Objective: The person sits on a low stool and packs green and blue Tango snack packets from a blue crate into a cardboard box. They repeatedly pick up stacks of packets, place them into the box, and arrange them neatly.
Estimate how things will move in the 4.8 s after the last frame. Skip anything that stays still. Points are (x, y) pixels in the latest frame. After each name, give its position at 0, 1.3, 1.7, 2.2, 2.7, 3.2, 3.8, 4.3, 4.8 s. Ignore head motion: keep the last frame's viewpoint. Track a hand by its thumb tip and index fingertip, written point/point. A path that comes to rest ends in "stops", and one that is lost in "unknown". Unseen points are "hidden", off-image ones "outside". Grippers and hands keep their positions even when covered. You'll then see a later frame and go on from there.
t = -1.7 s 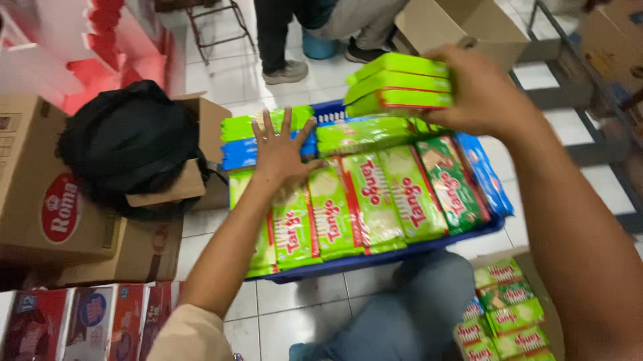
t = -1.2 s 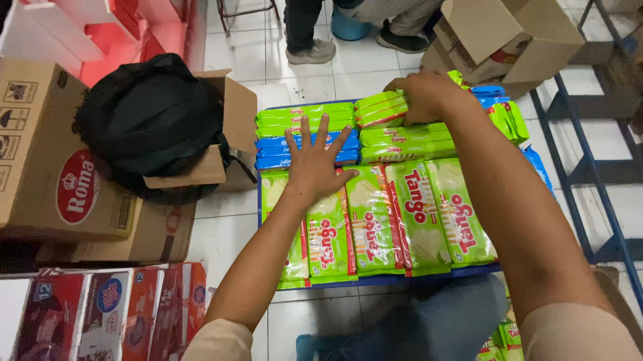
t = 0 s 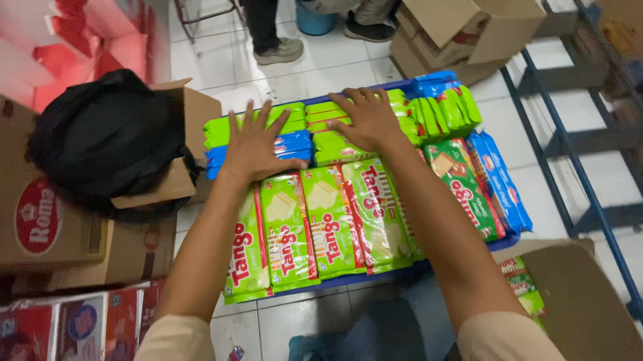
stack of light green Tango packets: (350, 111) (368, 118) stops
stack of blue Tango packets: (473, 302) (473, 302) (473, 302) (473, 302) (474, 275) (523, 323) (521, 228) (461, 175) (462, 173)
left hand: (310, 167)/(289, 112) (351, 178)/(327, 125) (551, 359)/(560, 346) (555, 300)/(559, 304) (523, 287)/(519, 292) (548, 305)/(556, 300) (425, 252)/(429, 221) (408, 248)/(409, 211) (408, 249)/(404, 215)
right hand: (326, 120)/(331, 97) (438, 275)/(438, 241) (513, 341)/(518, 330) (447, 334)/(447, 335) (456, 305)/(448, 305) (528, 323)/(515, 318) (557, 270)/(553, 237) (477, 187)/(496, 167) (443, 210)/(485, 167)

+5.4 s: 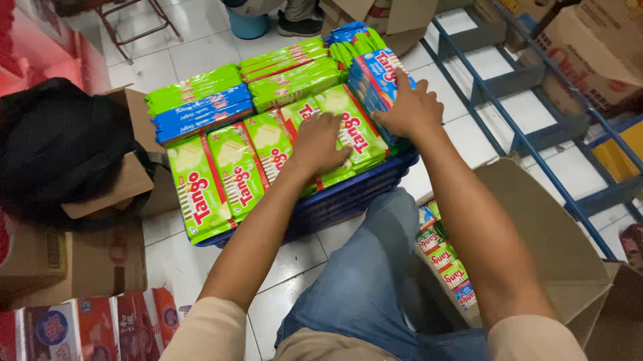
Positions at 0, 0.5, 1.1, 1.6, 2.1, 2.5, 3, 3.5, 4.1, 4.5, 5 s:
stack of blue Tango packets: (425, 216) (425, 216) (425, 216) (425, 216) (431, 231) (500, 214) (429, 159) (360, 104) (356, 104) (355, 104) (339, 100)
left hand: (352, 149)/(343, 116) (397, 142)/(381, 119) (503, 205)/(515, 208) (501, 191)/(507, 191) (485, 199)/(486, 196) (506, 211)/(494, 195) (427, 174)/(388, 131) (370, 104)/(333, 95) (368, 102)/(330, 100) (365, 104)/(328, 95) (507, 191)/(512, 188)
right hand: (371, 114)/(400, 72) (474, 83)/(465, 80) (478, 275)/(477, 277) (438, 233)/(440, 242) (431, 225)/(439, 229) (492, 230)/(491, 233) (484, 148)/(475, 129) (397, 104)/(395, 94) (398, 102)/(393, 92) (409, 104)/(397, 91) (462, 200)/(468, 192)

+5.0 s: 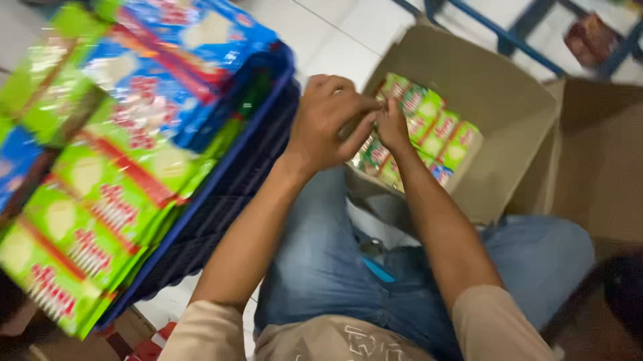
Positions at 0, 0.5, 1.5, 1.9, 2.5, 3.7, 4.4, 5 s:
stack of light green Tango packets: (424, 116) (424, 116) (423, 103) (435, 96) (185, 97) (79, 158) (108, 163) (108, 163)
left hand: (377, 117)/(382, 108) (396, 129)/(395, 118) (397, 121)/(397, 114) (410, 114)/(399, 99) (198, 152)/(138, 126) (152, 241)/(60, 185) (160, 222)/(67, 175) (389, 148)/(396, 140)
right hand: (376, 109)/(380, 95) (412, 163)/(413, 165) (414, 116)/(417, 130) (423, 120)/(418, 122) (286, 60)/(254, 78) (130, 98)/(124, 55) (143, 80)/(135, 44) (391, 132)/(398, 121)

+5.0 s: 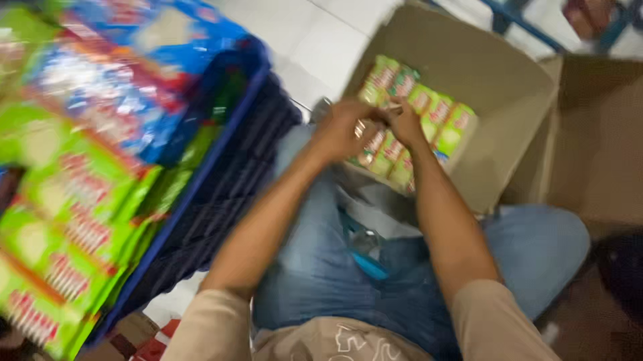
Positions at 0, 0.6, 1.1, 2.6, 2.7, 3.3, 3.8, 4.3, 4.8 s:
stack of dark green Tango packets: (404, 82) (404, 82) (395, 44) outside outside outside outside outside outside
left hand: (379, 129)/(386, 119) (388, 83)/(366, 58) (378, 62)/(367, 31) outside outside outside outside (302, 250)/(297, 234) (352, 184)/(339, 160)
right hand: (381, 111)/(388, 99) (395, 95)/(400, 97) (384, 57)/(395, 71) outside (19, 259)/outside (35, 258)/(9, 218) (33, 251)/(6, 215) (300, 164)/(299, 146) (387, 174)/(394, 168)

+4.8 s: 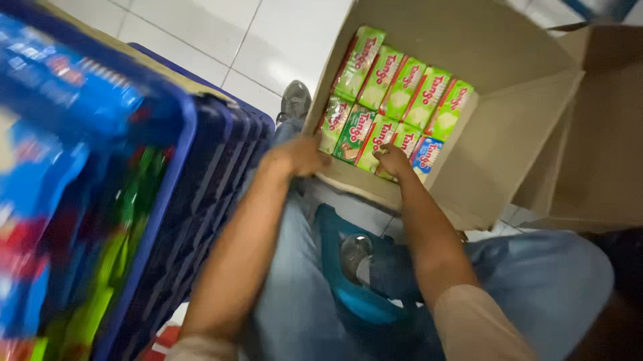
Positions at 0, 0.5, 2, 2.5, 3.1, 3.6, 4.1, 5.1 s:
stack of light green Tango packets: (358, 63) (367, 48) outside outside outside outside stops
left hand: (331, 160)/(320, 139) (329, 123)/(320, 98) outside outside outside outside outside (117, 156)/(2, 115)
right hand: (371, 155)/(378, 150) (344, 48)/(359, 64) outside outside outside outside outside (332, 111)/(343, 102)

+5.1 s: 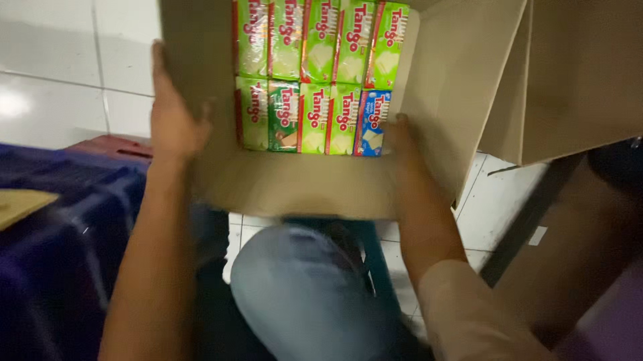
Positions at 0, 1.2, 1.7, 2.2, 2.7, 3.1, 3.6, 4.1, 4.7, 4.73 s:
blue Tango packet: (374, 122) (436, 110) (191, 225) (39, 231) (51, 232) (71, 218) (25, 242) hidden hidden hidden
left hand: (206, 99)/(152, 47) (341, 151)/(338, 134) (191, 253)/(148, 210) (33, 239)/(16, 232) (52, 234)/(39, 220) (65, 225)/(34, 212) outside (342, 196)/(346, 196) (298, 108)/(299, 79) (298, 107)/(297, 81)
right hand: (379, 122)/(392, 118) (439, 113)/(446, 108) (212, 230)/(211, 187) (114, 254)/(73, 250) (88, 234)/(75, 247) (78, 234)/(74, 249) (164, 223)/(150, 236) (446, 171)/(447, 159) (397, 156)/(421, 153) (398, 152)/(421, 150)

